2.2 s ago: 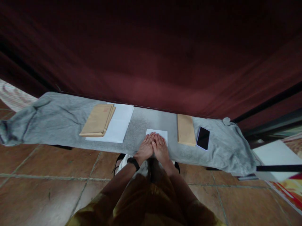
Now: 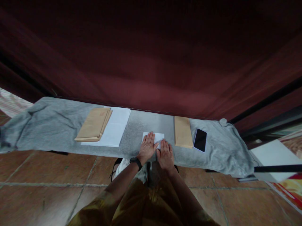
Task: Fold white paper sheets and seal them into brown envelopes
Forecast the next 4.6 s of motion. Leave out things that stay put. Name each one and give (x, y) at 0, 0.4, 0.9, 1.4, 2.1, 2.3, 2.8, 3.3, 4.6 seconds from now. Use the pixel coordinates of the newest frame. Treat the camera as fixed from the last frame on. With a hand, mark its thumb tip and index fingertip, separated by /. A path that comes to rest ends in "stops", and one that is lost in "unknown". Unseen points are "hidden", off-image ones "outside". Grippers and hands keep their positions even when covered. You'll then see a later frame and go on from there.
left hand: (157, 143)/(154, 135) (150, 142)/(149, 133) (147, 143)/(150, 133) (148, 141)/(146, 133) (145, 141)/(143, 133) (150, 146)/(151, 136) (150, 151)/(150, 140) (149, 151)/(145, 140) (149, 153)/(153, 143)
right hand: (158, 150)/(161, 141) (157, 147)/(160, 139) (149, 141)/(151, 134) (155, 142)/(158, 134) (160, 143)/(164, 136) (157, 146)/(159, 138) (154, 152)/(158, 143) (159, 153)/(163, 143) (153, 152)/(155, 143)

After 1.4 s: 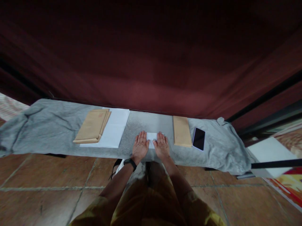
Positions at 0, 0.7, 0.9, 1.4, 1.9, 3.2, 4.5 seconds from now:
left hand: (148, 141)/(146, 133) (145, 141)/(142, 133) (149, 146)/(150, 137) (150, 151)/(149, 141) (149, 152)/(145, 141) (149, 153)/(153, 143) (152, 147)/(149, 138)
right hand: (154, 142)/(157, 134) (160, 143)/(164, 136) (156, 146)/(158, 138) (154, 152)/(157, 142) (158, 153)/(163, 143) (153, 152)/(154, 143) (154, 152)/(155, 143)

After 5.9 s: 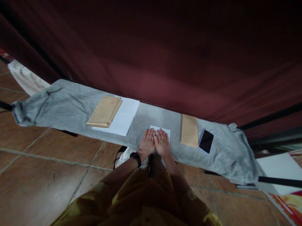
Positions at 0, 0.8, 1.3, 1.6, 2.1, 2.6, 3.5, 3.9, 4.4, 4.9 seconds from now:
brown envelope: (104, 110) (104, 110) (104, 110) (104, 110) (104, 110) (104, 110) (106, 111) (107, 111) (134, 123) (135, 125)
left hand: (154, 141)/(155, 132) (156, 141)/(157, 132) (159, 136)/(158, 128) (157, 136)/(155, 127) (155, 136)/(152, 127) (149, 136)/(149, 128) unknown
right hand: (156, 138)/(157, 131) (159, 138)/(161, 131) (160, 138)/(161, 131) (160, 137)/(163, 130) (162, 138)/(167, 131) (163, 138)/(167, 131) (163, 138)/(168, 132) (163, 138)/(168, 132) (163, 138)/(167, 132) (152, 134)/(153, 132)

